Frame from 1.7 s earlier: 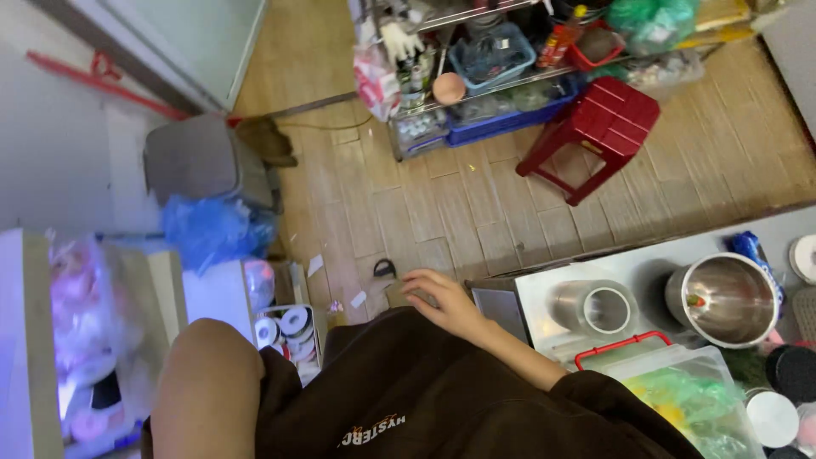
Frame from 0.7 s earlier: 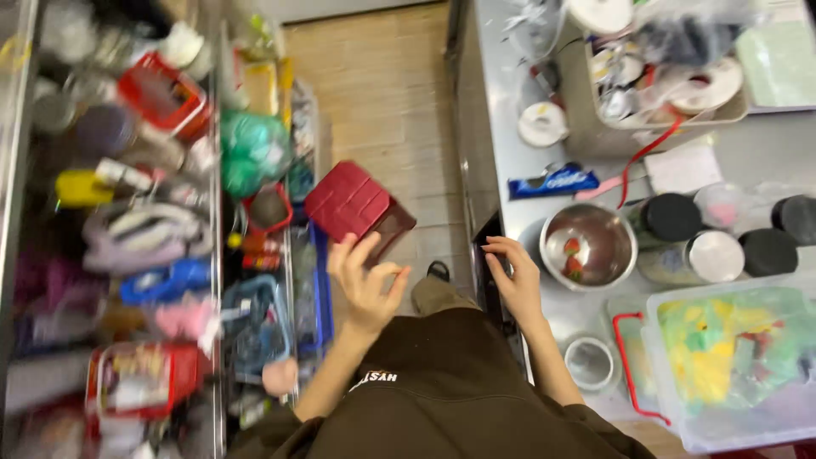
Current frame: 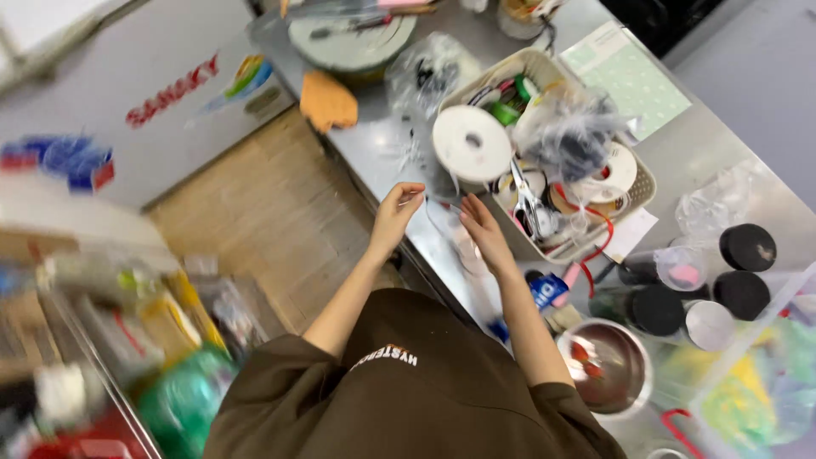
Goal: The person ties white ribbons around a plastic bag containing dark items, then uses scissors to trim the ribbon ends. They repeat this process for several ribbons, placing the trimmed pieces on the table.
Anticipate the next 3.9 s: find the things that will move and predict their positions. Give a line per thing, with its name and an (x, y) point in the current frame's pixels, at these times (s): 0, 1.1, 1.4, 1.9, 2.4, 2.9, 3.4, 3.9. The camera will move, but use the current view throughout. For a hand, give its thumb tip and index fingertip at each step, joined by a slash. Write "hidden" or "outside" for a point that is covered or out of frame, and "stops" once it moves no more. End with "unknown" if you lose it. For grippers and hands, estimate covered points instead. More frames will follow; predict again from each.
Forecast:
large white ribbon spool: (472, 143) (453, 32) (460, 83) (475, 40) (487, 17) stops
white ribbon tied into a bow: hidden (554, 187) (593, 261) (488, 127) (530, 99) (581, 102) (544, 59) (544, 63)
left hand: (422, 203)/(421, 192) (428, 44)/(442, 42) (437, 95)/(455, 98) (476, 92)/(496, 82) (511, 83)/(505, 97) (522, 82)/(518, 90) (525, 38)/(534, 43) (522, 52)/(541, 44)
right hand: (464, 215)/(468, 195) (672, 281)/(632, 280) (706, 394)/(692, 379) (499, 140)/(495, 148) (558, 107)/(541, 121) (650, 133)/(625, 137) (564, 79)/(549, 81) (542, 82)/(555, 71)

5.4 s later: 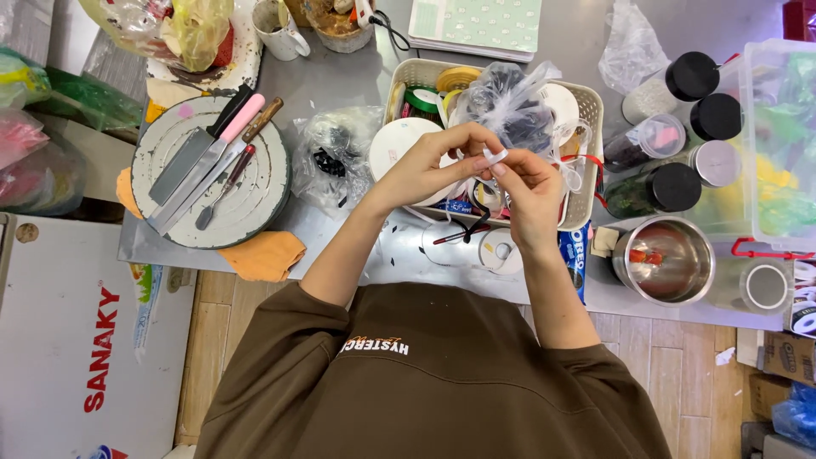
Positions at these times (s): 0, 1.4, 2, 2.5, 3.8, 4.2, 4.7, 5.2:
white ribbon tied into a bow: (495, 157) (498, 172) (504, 183) (494, 169) (503, 174) (495, 179) (506, 174) (504, 175)
left hand: (488, 164)/(498, 152) (489, 165)/(490, 161) (489, 178)/(465, 140) (485, 178)/(464, 137) (487, 185)/(475, 152) (477, 187)/(475, 155) (484, 186)/(489, 150) (481, 173)/(486, 161)
right hand: (497, 168)/(492, 160) (498, 169)/(509, 169) (523, 167)/(533, 168) (497, 183)/(510, 144) (496, 183)/(507, 168) (490, 191)/(497, 182) (509, 182)/(516, 181) (499, 187)/(506, 184)

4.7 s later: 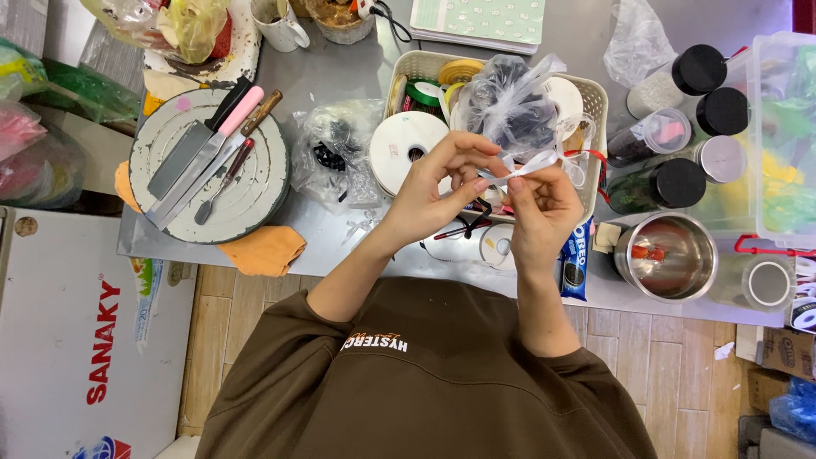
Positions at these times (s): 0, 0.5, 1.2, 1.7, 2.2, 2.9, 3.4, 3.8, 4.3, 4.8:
white ribbon tied into a bow: (510, 172) (508, 174) (505, 176) (503, 180) (512, 182) (505, 189) (510, 191) (506, 188) stops
left hand: (487, 185)/(494, 148) (485, 172)/(491, 161) (486, 166)/(488, 153) (483, 175)/(470, 179) (495, 192)/(480, 152) (488, 184)/(496, 169) (493, 186)/(499, 169) (491, 180)/(486, 171) (482, 172)/(469, 177) (482, 173)/(469, 179)
right hand: (513, 181)/(520, 180) (502, 186)/(510, 182) (514, 167)/(511, 155) (515, 169)/(540, 177) (533, 162)/(553, 170) (518, 177)/(547, 185) (528, 177)/(538, 180) (517, 180)/(533, 182) (524, 181)/(553, 206) (522, 179)/(545, 206)

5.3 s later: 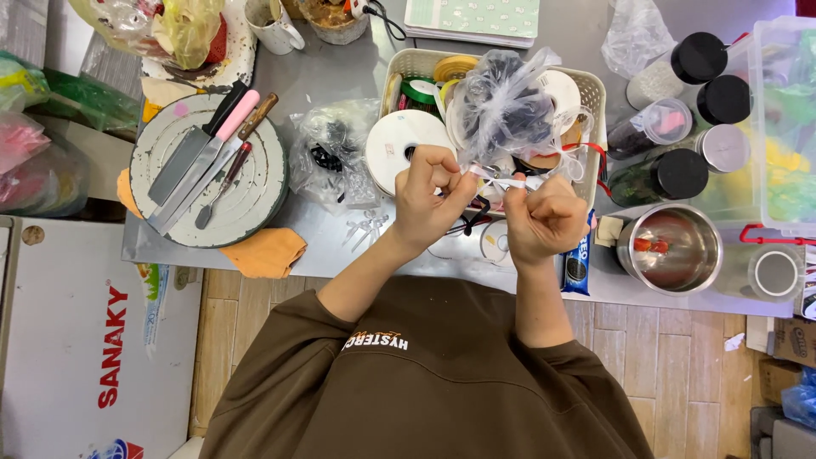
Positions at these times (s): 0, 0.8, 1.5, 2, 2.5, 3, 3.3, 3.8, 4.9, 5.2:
white ribbon tied into a bow: (495, 180) (496, 182) (494, 181) (494, 178) (495, 179) (491, 175) (492, 178) (504, 164) (481, 112) (480, 100)
left hand: (471, 172)/(451, 168) (477, 183)/(464, 150) (481, 174)/(477, 165) (475, 172)/(466, 171) (474, 166)/(451, 153) (474, 160)/(457, 145) (486, 173)/(477, 152) (495, 190)/(491, 154) (454, 147)/(461, 137) (461, 159)/(469, 127)
right hand: (519, 179)/(541, 206) (517, 171)/(549, 188) (511, 172)/(543, 181) (514, 176)/(548, 191) (518, 175)/(547, 198) (518, 188)/(546, 150) (500, 193)/(503, 181) (511, 166)/(519, 159) (520, 207)/(530, 178) (529, 202)/(529, 171)

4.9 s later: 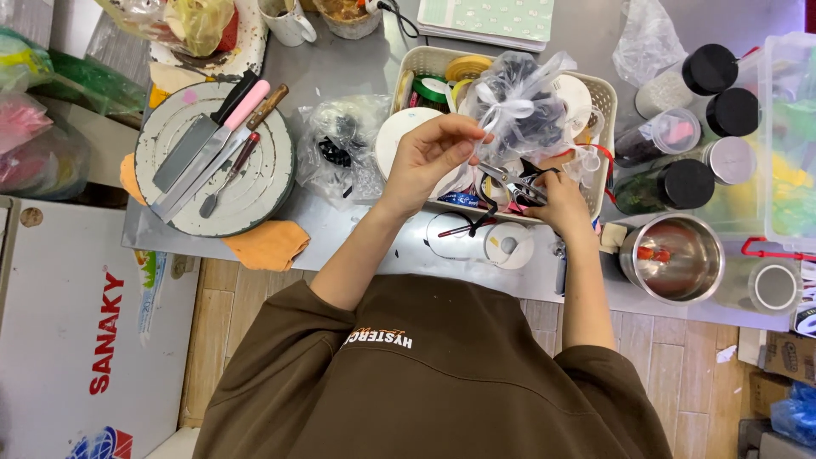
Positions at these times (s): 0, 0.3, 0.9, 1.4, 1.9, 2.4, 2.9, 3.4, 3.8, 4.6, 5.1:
metal scissors: (516, 185) (517, 184) (563, 194) (507, 236) (496, 224) (495, 225) (524, 192) hidden hidden hidden (525, 208)
white ribbon tied into a bow: (498, 112) (499, 100) (467, 100) (478, 109) (494, 121) (478, 115) (480, 141) (481, 168) (475, 179) (383, 215) hidden
left hand: (469, 147)/(477, 137) (477, 158)/(486, 126) (453, 167)/(463, 124) (459, 184)/(474, 128) (469, 197)/(489, 139) (460, 191)/(475, 135) (460, 188)/(469, 163) (463, 178)/(445, 157) (459, 183)/(447, 154) (378, 219)/(373, 213) (405, 192)/(432, 166)
right hand: (526, 211)/(538, 182) (535, 206)/(538, 175) (564, 223)/(572, 189) (500, 269)/(489, 227) (495, 259)/(485, 219) (482, 252)/(488, 218) (523, 183)/(528, 169) (480, 180)/(482, 178) (499, 187)/(489, 176) (486, 199)/(488, 189) (433, 212)/(429, 219)

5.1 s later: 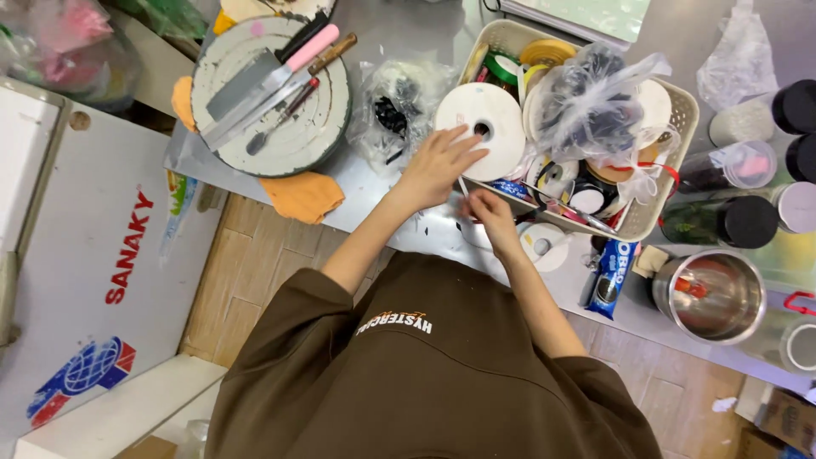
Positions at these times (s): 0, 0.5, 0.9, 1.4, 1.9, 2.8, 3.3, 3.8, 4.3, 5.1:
white ribbon strand: (464, 189) (662, 255) (613, 195) (602, 181) (624, 193) (601, 161) (604, 164) (581, 164) (575, 169) (588, 160)
left hand: (450, 171)/(486, 149) (460, 184)/(494, 140) (596, 177)/(588, 190) (574, 155)/(563, 168) (572, 179)/(574, 187) (565, 162)/(583, 153) (574, 177)/(593, 166) (565, 169)/(587, 157) (562, 167)/(565, 136) (566, 162)/(577, 150)
right hand: (471, 197)/(464, 203) (697, 273)/(672, 274) (619, 207)/(613, 211) (628, 207)/(619, 206) (680, 203)/(656, 206) (599, 178)/(613, 164) (596, 167)/(592, 159) (575, 175)/(570, 162) (588, 170)/(576, 164) (579, 160)/(601, 163)

